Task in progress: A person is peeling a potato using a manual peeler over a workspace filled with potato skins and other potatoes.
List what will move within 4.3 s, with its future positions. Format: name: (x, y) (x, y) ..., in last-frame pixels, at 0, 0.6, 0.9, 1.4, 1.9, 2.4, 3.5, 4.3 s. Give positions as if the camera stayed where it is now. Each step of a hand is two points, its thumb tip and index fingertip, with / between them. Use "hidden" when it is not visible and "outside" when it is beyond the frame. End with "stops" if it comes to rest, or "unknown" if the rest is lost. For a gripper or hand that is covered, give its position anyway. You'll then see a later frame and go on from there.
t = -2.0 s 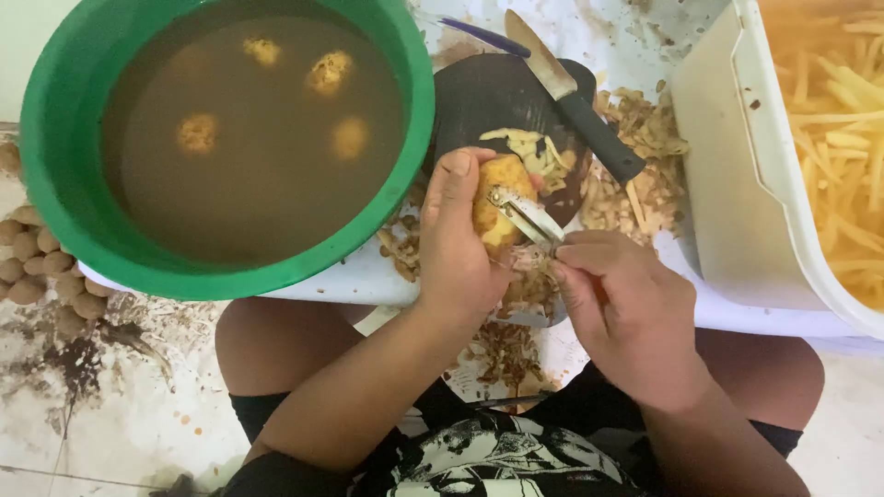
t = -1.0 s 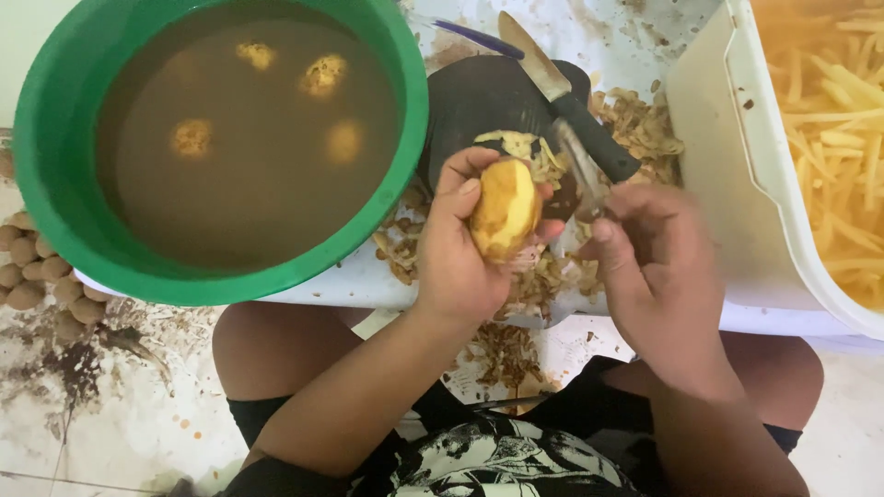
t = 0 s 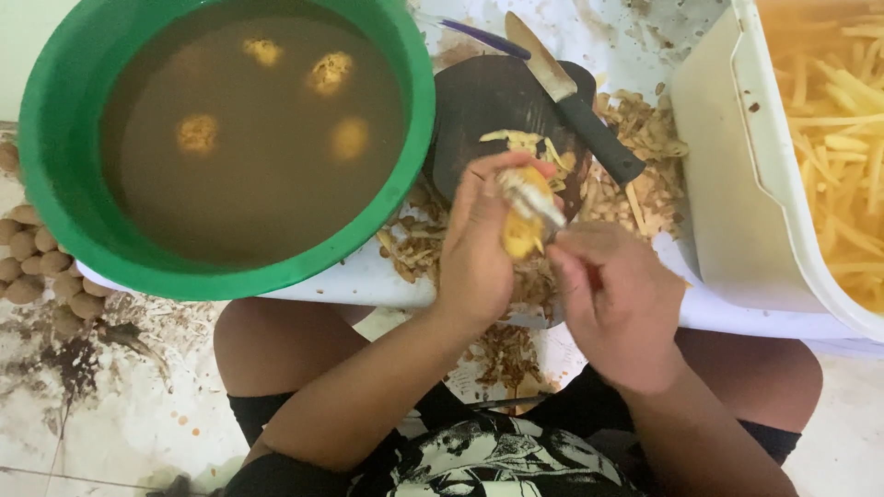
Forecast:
partly peeled yellow potato: (525, 215) (533, 213) (528, 216) (488, 192) (532, 218) (519, 218) (553, 238) (509, 192)
metal vegetable peeler: (539, 207) (598, 145) (613, 145) (511, 237) (589, 164) (576, 181) (577, 167) (529, 231)
left hand: (494, 180)/(532, 165) (519, 181)/(530, 169) (516, 184)/(523, 173) (459, 160)/(478, 150) (509, 175)/(525, 175) (499, 184)/(523, 170) (541, 213)/(546, 196) (480, 165)/(495, 153)
right hand: (564, 249)/(560, 245) (606, 214)/(578, 192) (585, 218)/(577, 161) (548, 273)/(550, 258) (602, 226)/(576, 189) (597, 248)/(562, 202) (587, 223)/(595, 201) (564, 271)/(565, 256)

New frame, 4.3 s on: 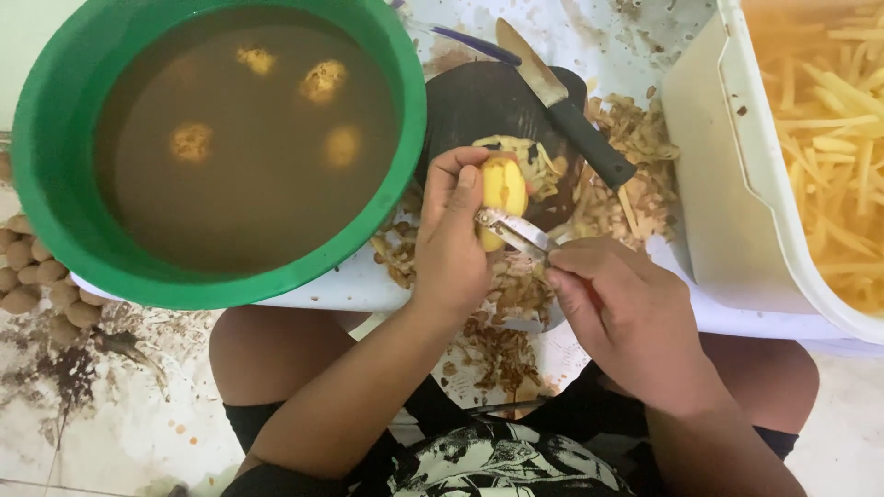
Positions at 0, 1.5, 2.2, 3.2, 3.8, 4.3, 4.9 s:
partly peeled yellow potato: (501, 197) (509, 215) (534, 245) (524, 229) (512, 193) (499, 194) (492, 188)
metal vegetable peeler: (522, 236) (534, 230) (587, 177) (657, 242) (610, 271) (613, 265) (591, 272)
left hand: (472, 170)/(487, 158) (491, 204)/(510, 169) (514, 228)/(540, 201) (538, 248)/(542, 181) (496, 185)/(495, 147) (496, 182)/(477, 148) (500, 182)/(464, 145)
right hand: (558, 275)/(558, 260) (568, 277)/(565, 254) (606, 220)/(595, 219) (612, 272)/(700, 190) (579, 280)/(660, 197) (591, 269)/(643, 191) (581, 269)/(630, 200)

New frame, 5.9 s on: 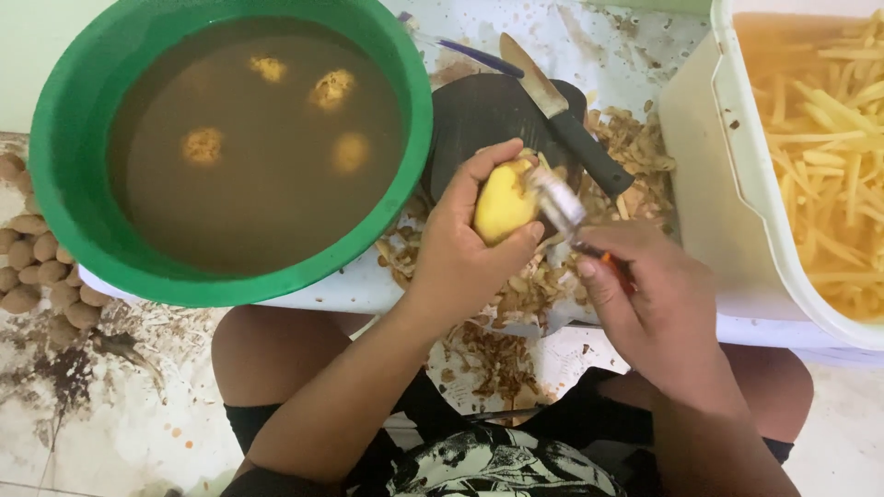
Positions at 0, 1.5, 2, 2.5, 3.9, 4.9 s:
partly peeled yellow potato: (506, 203) (516, 218) (535, 230) (512, 217) (537, 239) (539, 229)
metal vegetable peeler: (564, 210) (551, 224) (623, 171) (555, 238) (588, 200) (571, 187)
left hand: (533, 228)/(523, 150) (537, 248)/(524, 181) (556, 257)/(541, 194) (529, 240)/(517, 180) (561, 267)/(542, 207) (550, 259)/(542, 198)
right hand: (586, 262)/(583, 242) (573, 260)/(578, 252) (620, 238)/(611, 188) (574, 280)/(593, 248) (600, 246)/(596, 198) (580, 241)/(593, 215)

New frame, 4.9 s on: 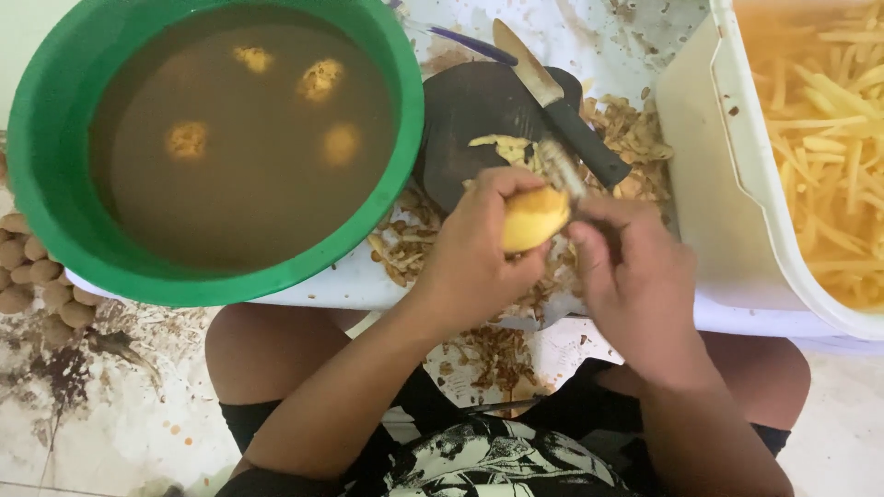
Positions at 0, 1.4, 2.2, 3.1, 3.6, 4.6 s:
partly peeled yellow potato: (533, 220) (516, 208) (532, 214) (515, 205) (534, 219) (487, 208)
metal vegetable peeler: (566, 177) (570, 191) (576, 166) (548, 203) (603, 159) (546, 209)
left hand: (545, 250)/(537, 188) (534, 233)/(515, 169) (540, 238)/(528, 183) (539, 232)/(514, 163) (556, 250)/(541, 182) (472, 189)/(514, 164)
right hand: (575, 231)/(588, 205) (586, 242)/(592, 211) (583, 220)/(596, 203) (567, 246)/(568, 237) (610, 215)/(620, 161) (559, 255)/(568, 225)

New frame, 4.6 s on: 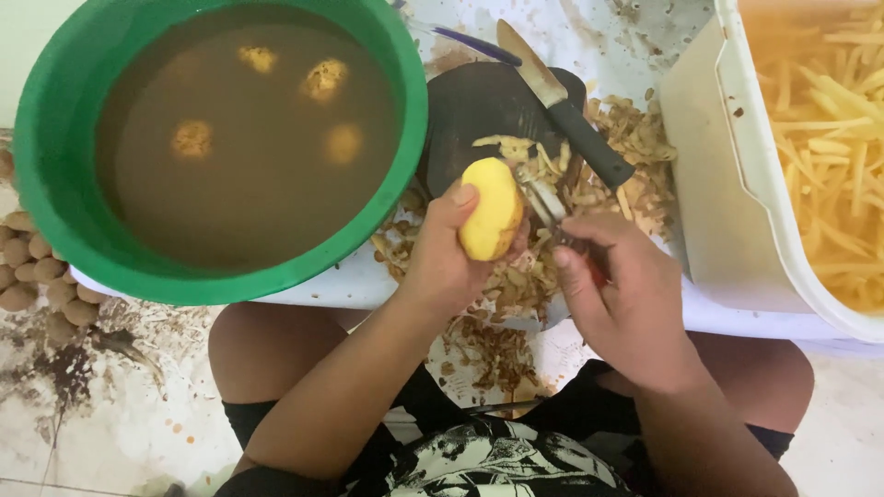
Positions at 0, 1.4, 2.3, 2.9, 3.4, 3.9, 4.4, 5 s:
partly peeled yellow potato: (490, 208) (515, 216) (531, 225) (484, 204) (521, 237) (499, 197) (492, 208) (497, 208)
metal vegetable peeler: (550, 210) (544, 207) (568, 153) (528, 211) (560, 174) (564, 180) (528, 207) (568, 183)
left hand: (476, 190)/(517, 165) (474, 198)/(505, 169) (508, 205)/(522, 186) (443, 164)/(487, 168) (480, 189)/(527, 196) (472, 174)/(491, 161) (445, 178)/(478, 170) (449, 175)/(492, 167)
right hand: (562, 256)/(572, 226) (571, 250)/(576, 219) (587, 200)/(598, 163) (548, 263)/(552, 240) (569, 227)/(567, 220) (579, 226)/(585, 206) (545, 250)/(547, 234) (589, 229)/(589, 203)

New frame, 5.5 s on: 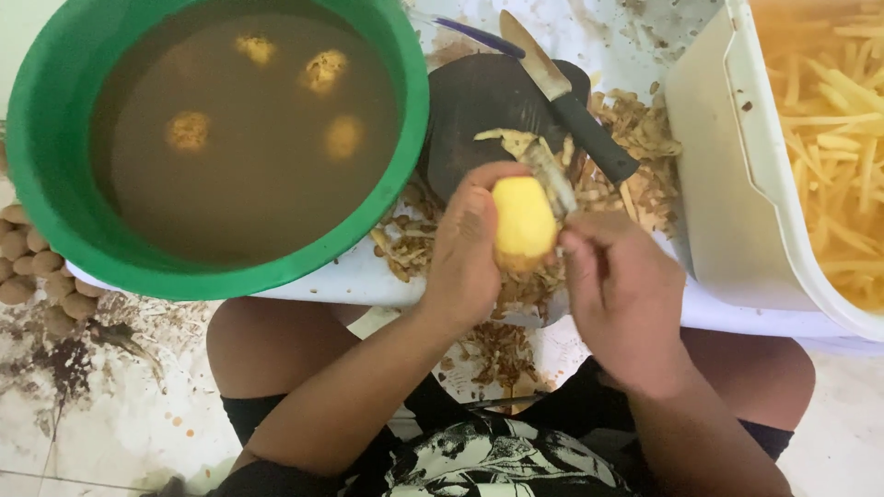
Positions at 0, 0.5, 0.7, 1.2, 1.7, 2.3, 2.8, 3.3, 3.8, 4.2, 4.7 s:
partly peeled yellow potato: (524, 222) (504, 197) (497, 195) (524, 214) (550, 191) (503, 176) (497, 172) (528, 199) (502, 181) (508, 185) (537, 212)
metal vegetable peeler: (555, 186) (552, 204) (530, 221) (610, 158) (641, 182) (559, 189) (525, 199) (576, 145) (550, 192) (543, 201) (634, 136)
left hand: (467, 197)/(522, 177) (472, 175)/(505, 153) (461, 176)/(498, 151) (500, 201)/(533, 161) (552, 228)/(511, 176) (523, 214)/(514, 127) (529, 211)/(513, 125) (535, 246)/(544, 161) (534, 219)/(512, 147) (534, 223)/(515, 159) (552, 256)/(555, 184)
right hand: (569, 238)/(571, 223) (576, 255)/(581, 226) (558, 263)/(562, 249) (610, 224)/(585, 173) (610, 225)/(662, 187) (567, 243)/(586, 217) (559, 241)/(545, 218) (600, 200)/(583, 195) (579, 233)/(584, 220) (569, 243)/(574, 231) (641, 207)/(611, 156)

